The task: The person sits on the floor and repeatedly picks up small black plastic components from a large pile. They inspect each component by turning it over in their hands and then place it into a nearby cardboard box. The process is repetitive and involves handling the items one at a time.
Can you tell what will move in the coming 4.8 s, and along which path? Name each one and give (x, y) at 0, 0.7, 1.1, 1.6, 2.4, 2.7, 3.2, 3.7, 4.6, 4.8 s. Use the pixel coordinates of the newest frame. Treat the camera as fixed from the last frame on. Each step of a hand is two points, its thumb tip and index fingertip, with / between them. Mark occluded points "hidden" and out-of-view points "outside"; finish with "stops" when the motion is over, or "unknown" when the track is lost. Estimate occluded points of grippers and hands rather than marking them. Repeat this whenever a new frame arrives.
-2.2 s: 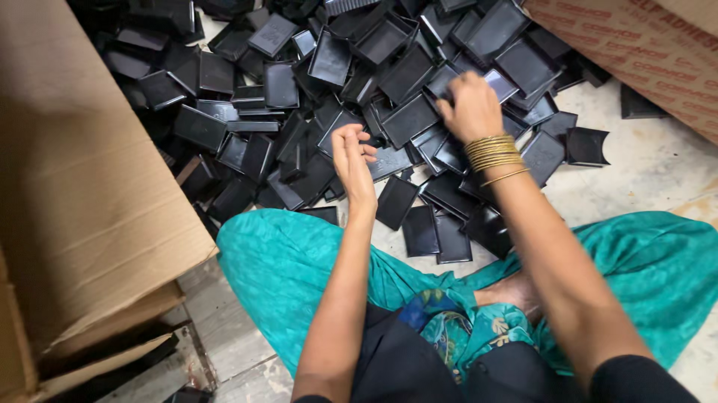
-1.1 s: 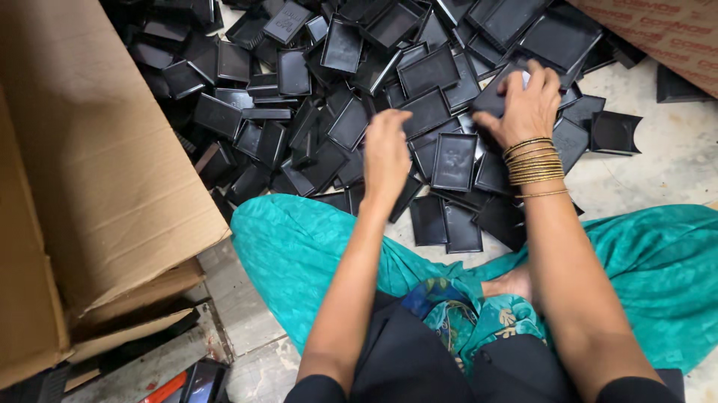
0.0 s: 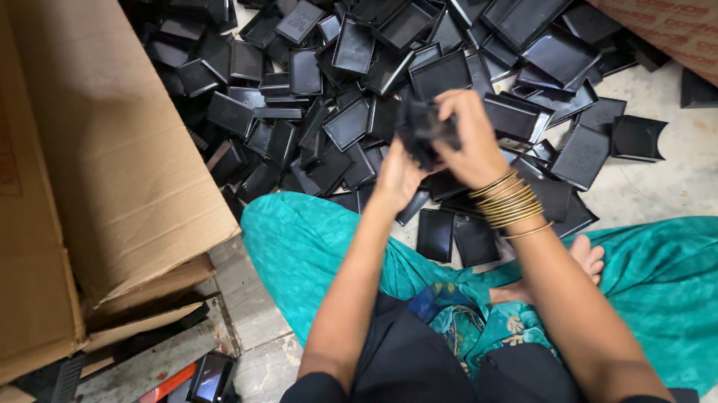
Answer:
black ribbed plastic case half: (412, 134) (383, 140) (404, 136) (405, 144) hidden hidden hidden hidden hidden hidden
black plastic case cover: (433, 125) (403, 145) (417, 129) (409, 133) hidden hidden hidden hidden hidden hidden
black ribbed plastic case half: (514, 118) (514, 118) (514, 118) (514, 118) (514, 118) (493, 117) (370, 140) (405, 142) (399, 154) (394, 154)
black plastic case cover: (559, 56) (559, 56) (559, 56) (559, 56) (559, 56) (559, 56) (559, 56) (557, 84) (405, 122) (415, 120)
left hand: (397, 130)/(420, 120) (361, 125)/(397, 119) (389, 123)/(399, 100) (356, 123)/(379, 109) (347, 124)/(365, 113) (362, 120)/(372, 113) (341, 125)/(356, 109) (374, 115)/(406, 104) (377, 117)/(392, 103) (373, 117)/(395, 110)
right hand: (440, 144)/(450, 117) (411, 186)/(415, 147) (409, 151)/(431, 98) (414, 155)/(421, 117) unknown

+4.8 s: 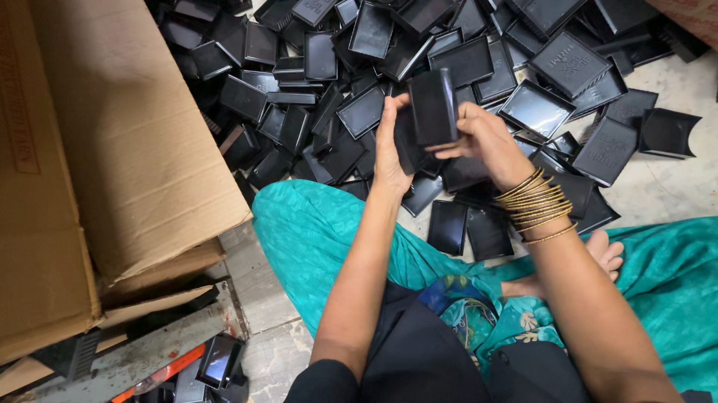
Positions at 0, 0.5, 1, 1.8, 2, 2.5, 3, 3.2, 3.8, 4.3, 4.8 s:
black ribbed plastic case half: (408, 143) (421, 143) (422, 141) (414, 141) (414, 142) (415, 143) (411, 143) (418, 145) (437, 125) (443, 124) hidden
black plastic case cover: (433, 107) (443, 109) (461, 106) (429, 133) (428, 133) (426, 136) (415, 139) (421, 142) (441, 122) (446, 122) hidden
left hand: (388, 104)/(411, 98) (432, 124)/(416, 110) (396, 106)/(427, 95) (379, 109)/(399, 87) (379, 109)/(399, 86) (384, 109)/(401, 88) (361, 110)/(391, 90) (366, 108)/(395, 125) (406, 106)/(407, 95) (428, 128)/(424, 118) (369, 105)/(345, 87)
right hand: (458, 124)/(442, 120) (456, 114)/(466, 84) (452, 120)/(467, 79) (422, 155)/(435, 104) (423, 157)/(435, 103) (418, 160)/(434, 100) (416, 159)/(429, 105) (418, 166)/(420, 131) (436, 144)/(450, 118) (455, 144)/(466, 119) (654, 13)/outside

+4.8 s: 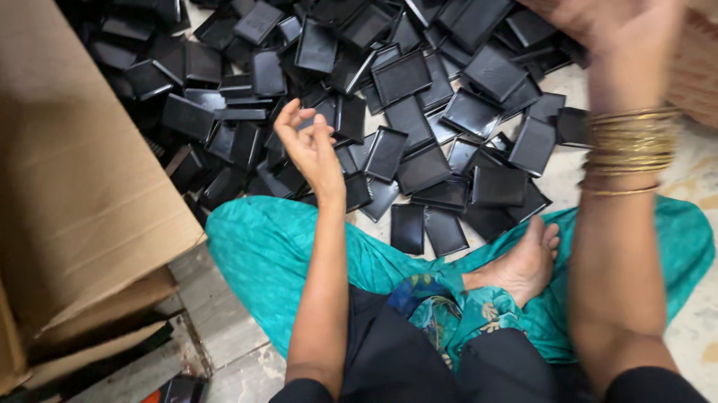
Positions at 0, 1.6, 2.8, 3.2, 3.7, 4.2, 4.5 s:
black ribbed plastic case half: (471, 113) (471, 113) (450, 97) (368, 137) (380, 144) (383, 143) (395, 137)
black plastic case cover: hidden hidden hidden (435, 130) (398, 125) (402, 131) (404, 129)
left hand: (321, 118)/(295, 102) (371, 122)/(369, 113) (384, 125)/(380, 115) (348, 118)/(365, 101) (364, 120)/(374, 99) (367, 117)/(386, 102) (374, 116)/(393, 98)
right hand: (553, 28)/(564, 15) (498, 83)/(512, 44) (446, 122)/(457, 113) (421, 138)/(427, 125) (439, 125)/(433, 122) (399, 157)/(412, 124) (401, 150)/(417, 116)

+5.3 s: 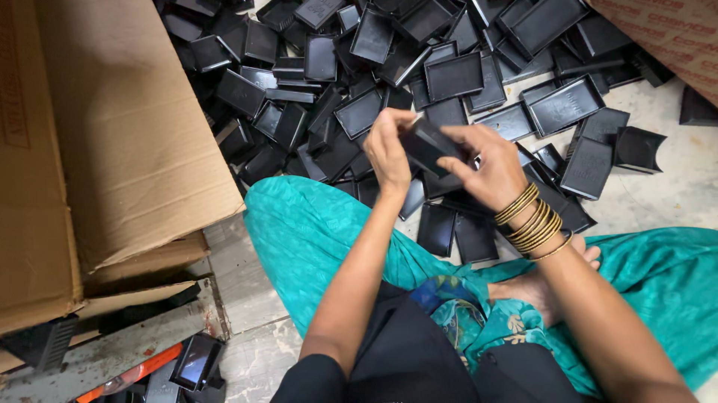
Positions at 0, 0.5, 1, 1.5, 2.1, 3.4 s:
black rectangular plastic tray: (414, 151) (414, 151) (414, 151) (365, 136) hidden hidden
glossy black curved plastic shell: (436, 229) (436, 229) (436, 229) (410, 188) hidden hidden
flat black plastic shell: (476, 237) (476, 237) (476, 237) (445, 220) hidden hidden
black plastic shell with curved edge: (638, 149) (638, 149) (638, 149) (638, 149) hidden (610, 159)
left hand: (391, 115)/(410, 114) (382, 119)/(392, 121) (262, 157)/(259, 172) (346, 113)/(353, 153) (350, 137)/(343, 135) (404, 124)/(387, 83)
right hand: (436, 167)/(444, 128) (503, 130)/(493, 111) (534, 254)/(525, 249) (451, 196)/(445, 157) (573, 164)/(593, 105) (617, 123)/(690, 102)

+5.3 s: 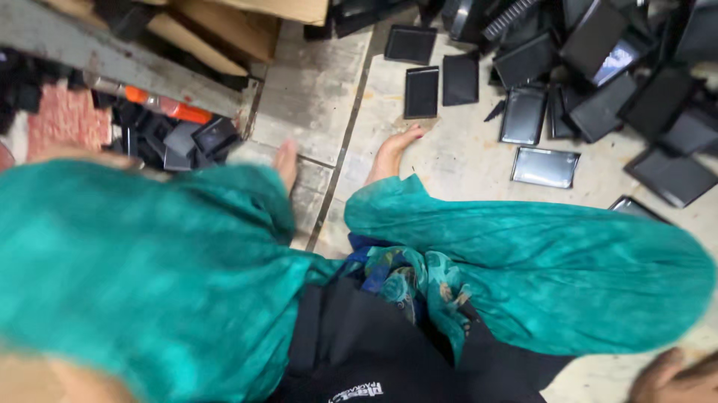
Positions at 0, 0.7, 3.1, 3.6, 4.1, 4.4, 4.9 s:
left hand: (12, 203)/(78, 164) (433, 123)/(395, 89) outside outside (485, 11)/(490, 23) (467, 45)/(485, 20) (392, 151)/(407, 149)
right hand: (663, 352)/outside (682, 352)/outside unknown

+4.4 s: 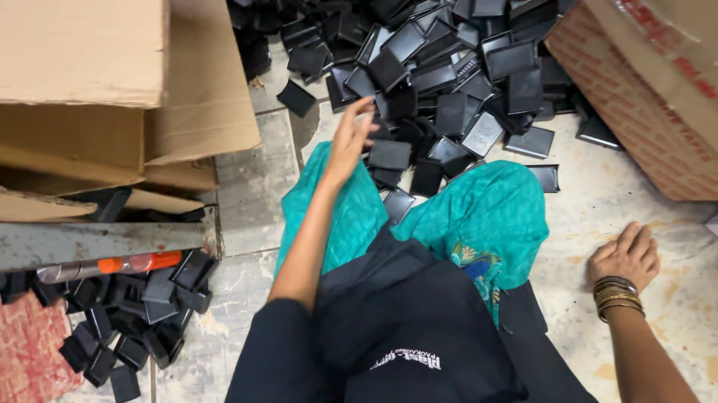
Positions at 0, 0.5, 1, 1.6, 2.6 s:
black plastic case half: (389, 154) (389, 154) (402, 178) (403, 187) (404, 185)
glossy black plastic case cover: hidden hidden (439, 149) (420, 157) (485, 205)
left hand: (366, 118)/(369, 99) (352, 207)/(362, 201) (398, 186)/(408, 145) (390, 192)/(412, 163) (392, 168)/(410, 154)
right hand: (609, 237)/(635, 218) (469, 139)/(478, 129) (445, 162)/(447, 135) (427, 173)/(417, 144) (476, 225)/(499, 201)

